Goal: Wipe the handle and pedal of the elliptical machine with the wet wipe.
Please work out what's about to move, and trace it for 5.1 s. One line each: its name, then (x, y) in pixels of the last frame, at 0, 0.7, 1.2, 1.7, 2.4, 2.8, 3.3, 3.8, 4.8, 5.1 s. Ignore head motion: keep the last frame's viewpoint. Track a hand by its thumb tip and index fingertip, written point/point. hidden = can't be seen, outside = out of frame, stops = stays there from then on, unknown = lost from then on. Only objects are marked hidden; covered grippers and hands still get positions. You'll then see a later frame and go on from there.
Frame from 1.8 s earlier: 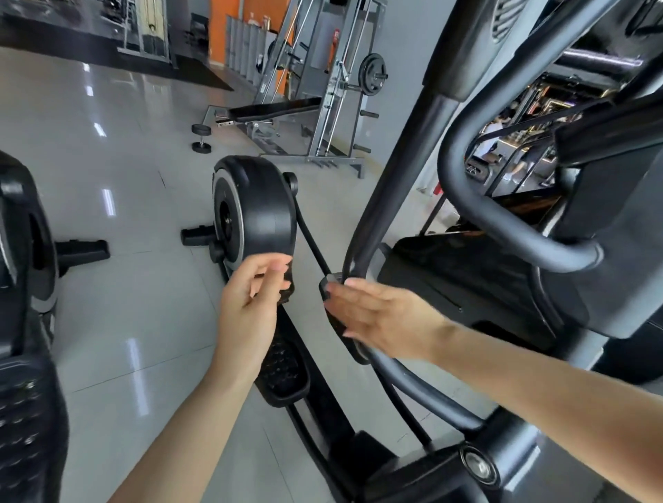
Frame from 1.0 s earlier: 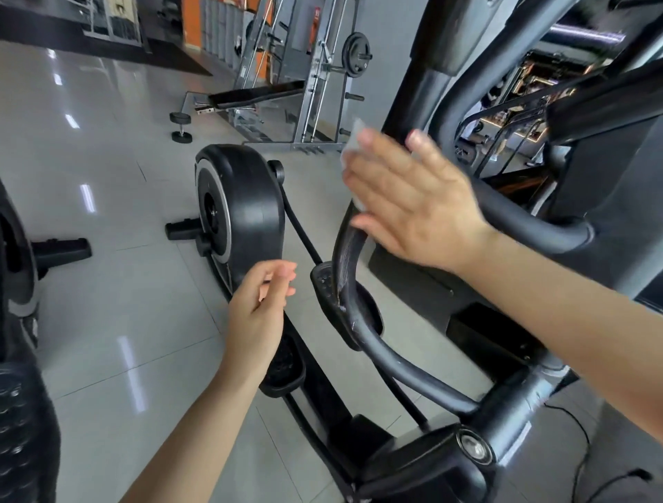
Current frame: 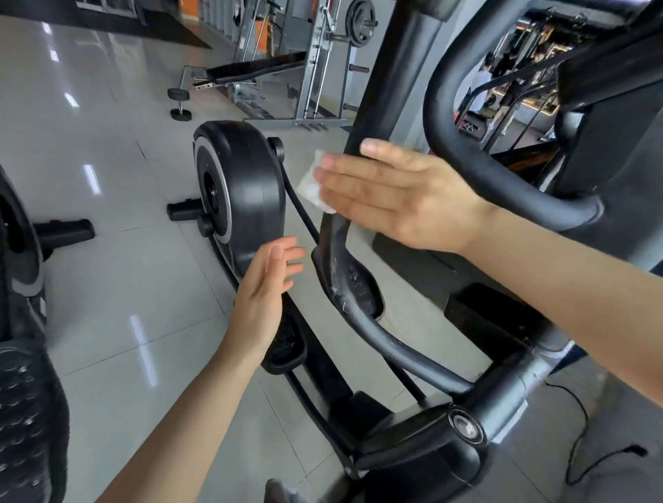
white wet wipe: (314, 185) (311, 257) (368, 343) (391, 339) (364, 349) (349, 329) (349, 312) (340, 315) (333, 67) (360, 120)
left hand: (277, 246)/(299, 238) (270, 275)/(293, 266) (331, 341)/(336, 335) (381, 342)/(383, 342) (356, 329)/(353, 334) (353, 327)/(335, 304) (313, 313)/(316, 271) (305, 291)/(300, 248) (250, 124)/(277, 143) (339, 208)/(360, 180)
right hand: (355, 190)/(334, 184) (350, 260)/(321, 256) (411, 344)/(382, 347) (401, 351)/(395, 342) (354, 354)/(364, 336) (355, 303)/(360, 306) (391, 283)/(393, 283) (406, 265)/(410, 272) (462, 107)/(425, 116) (448, 119)/(417, 139)

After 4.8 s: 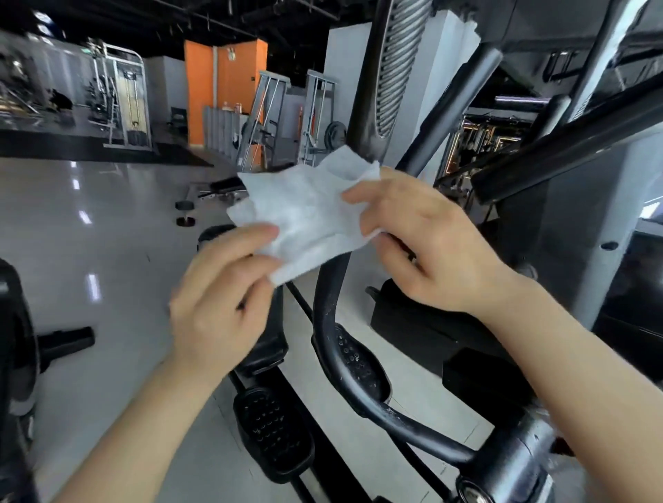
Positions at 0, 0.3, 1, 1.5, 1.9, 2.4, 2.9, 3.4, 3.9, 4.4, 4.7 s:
white wet wipe: (308, 213) (331, 234) (341, 271) (358, 230) (339, 319) (330, 337) (333, 238) (371, 398) (324, 325) (423, 425) (385, 398)
left hand: (259, 249)/(276, 258) (323, 294)/(336, 272) (348, 293)/(339, 262) (349, 236)/(337, 205) (334, 317)/(304, 299) (329, 354)/(301, 315) (272, 337)/(257, 296) (294, 343)/(288, 317) (269, 350)/(271, 319) (313, 403)/(318, 388) (381, 435)/(364, 399)
right hand: (390, 225)/(369, 231) (387, 229)/(372, 241) (413, 266)/(385, 246) (425, 284)/(408, 261) (408, 332)/(390, 306) (339, 351)/(329, 323) (334, 257)/(359, 233) (339, 386)/(353, 357) (320, 324)/(341, 306) (403, 438)/(395, 410) (400, 386)/(386, 382)

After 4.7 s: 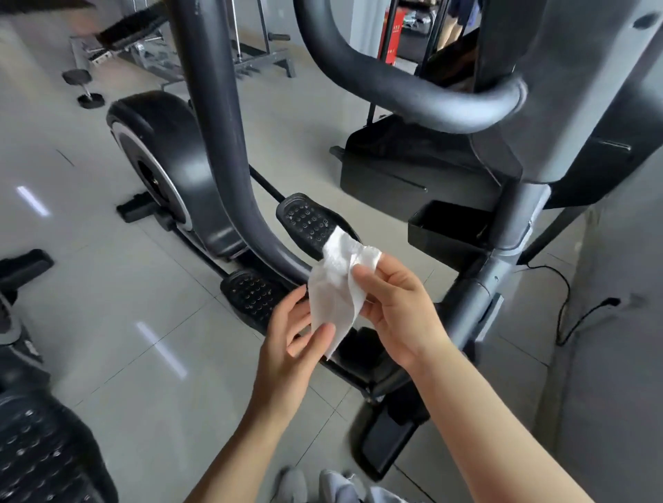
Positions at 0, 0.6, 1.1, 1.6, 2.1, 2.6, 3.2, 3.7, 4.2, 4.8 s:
white wet wipe: (338, 285) (380, 316) (291, 279) (224, 162) (201, 66) (216, 189) (343, 299) (378, 299) (242, 295) (195, 263)
left hand: (333, 329)/(316, 290) (381, 334)/(370, 323) (261, 309)/(261, 302) (134, 173)/(149, 161) (61, 102)/(98, 48) (91, 148)/(118, 104) (242, 290)/(249, 263) (275, 313)/(283, 293) (235, 314)/(221, 286) (197, 249)/(193, 241)
right hand: (354, 268)/(339, 267) (395, 317)/(395, 290) (304, 286)/(318, 261) (223, 171)/(259, 153) (221, 127)/(202, 44) (265, 191)/(204, 150) (383, 325)/(345, 283) (403, 325)/(389, 315) (280, 316)/(232, 296) (216, 252)/(198, 249)

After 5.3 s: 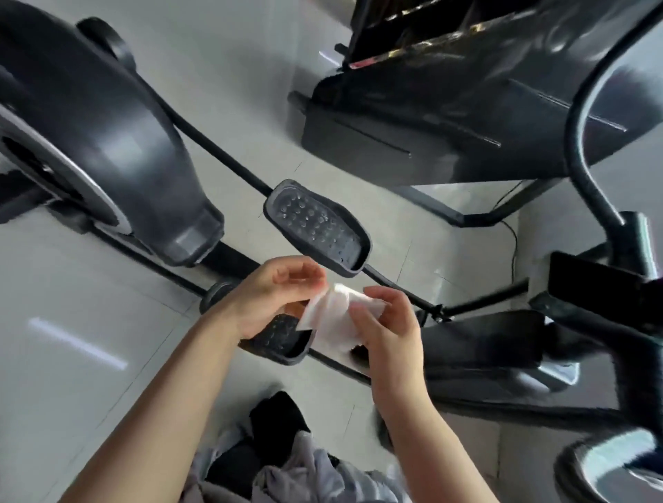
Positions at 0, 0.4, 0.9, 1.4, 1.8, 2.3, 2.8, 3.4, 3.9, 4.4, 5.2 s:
white wet wipe: (338, 316) (387, 255) (470, 351) hidden hidden hidden outside outside outside outside (630, 465)
left hand: (336, 295)/(331, 288) (390, 229)/(396, 226) (487, 315)/(478, 308) outside outside outside outside (551, 354)/outside (439, 307)/(547, 320) (488, 285)/(548, 284) (517, 305)/(565, 279)
right hand: (349, 306)/(358, 296) (397, 259)/(400, 254) (512, 354)/(505, 354) unknown

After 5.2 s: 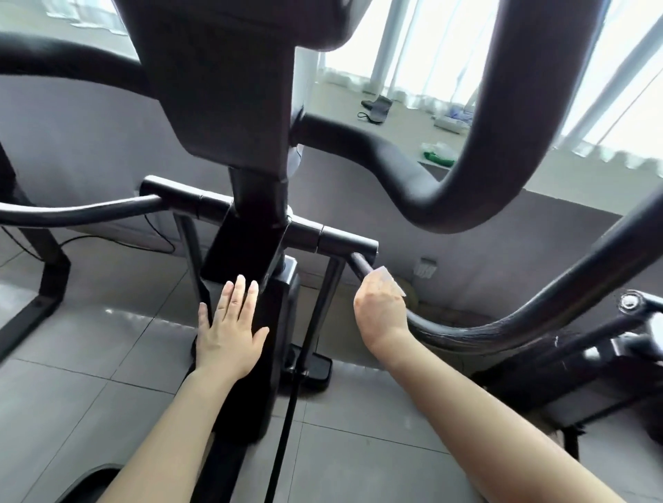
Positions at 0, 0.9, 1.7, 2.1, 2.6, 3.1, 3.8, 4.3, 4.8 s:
white wet wipe: (387, 280) (459, 446) (377, 267) (472, 315) (432, 318) (416, 315) (587, 355) (517, 358) (536, 391)
left hand: (264, 320)/(242, 278) (442, 412)/(435, 417) (377, 276)/(384, 277) (461, 298)/(486, 308) (428, 324)/(432, 313) (400, 312)/(407, 296) (586, 360)/(556, 343) (512, 359)/(509, 342) (524, 377)/(549, 379)
right hand: (382, 294)/(380, 285) (466, 432)/(466, 403) (505, 344)/(488, 342) (507, 350)/(491, 345) (506, 354)/(494, 350) (589, 374)/(564, 367) (637, 386)/(603, 380) (643, 417)/(612, 415) (540, 382)/(521, 364)

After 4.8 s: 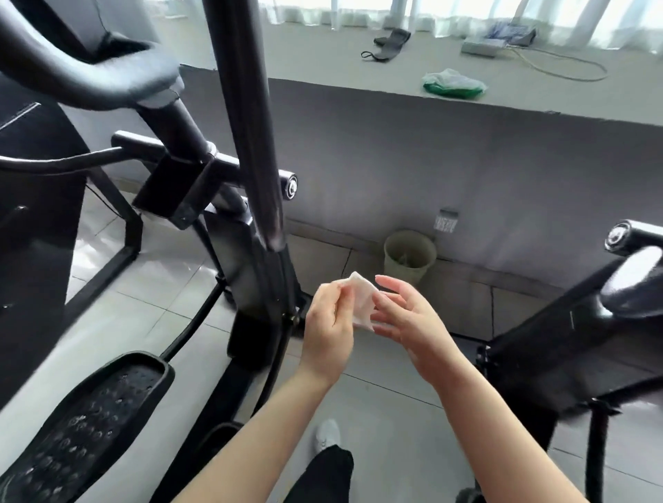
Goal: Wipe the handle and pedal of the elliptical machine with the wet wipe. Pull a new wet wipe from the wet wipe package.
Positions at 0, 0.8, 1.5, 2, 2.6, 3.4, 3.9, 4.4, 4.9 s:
white wet wipe: (359, 301) (363, 180) (393, 101) (414, 70) (404, 75) (404, 75) (404, 75) hidden hidden
white wet wipe: (455, 79) (455, 79) (455, 79) (456, 76) (453, 90) (443, 56) (323, 87) (286, 104) (233, 93)
left hand: (347, 286)/(364, 287) (353, 164)/(359, 171) (382, 101)/(382, 101) (406, 68)/(409, 63) (442, 61)/(440, 65) (446, 27)/(443, 44) (313, 74)/(301, 62) (275, 80)/(276, 91) (224, 65)/(212, 80)
right hand: (371, 294)/(370, 280) (358, 176)/(357, 172) (387, 96)/(388, 94) (450, 67)/(453, 63) (461, 67)/(460, 67) (451, 5)/(452, 5) (340, 75)/(322, 52) (288, 84)/(292, 80) (213, 78)/(222, 78)

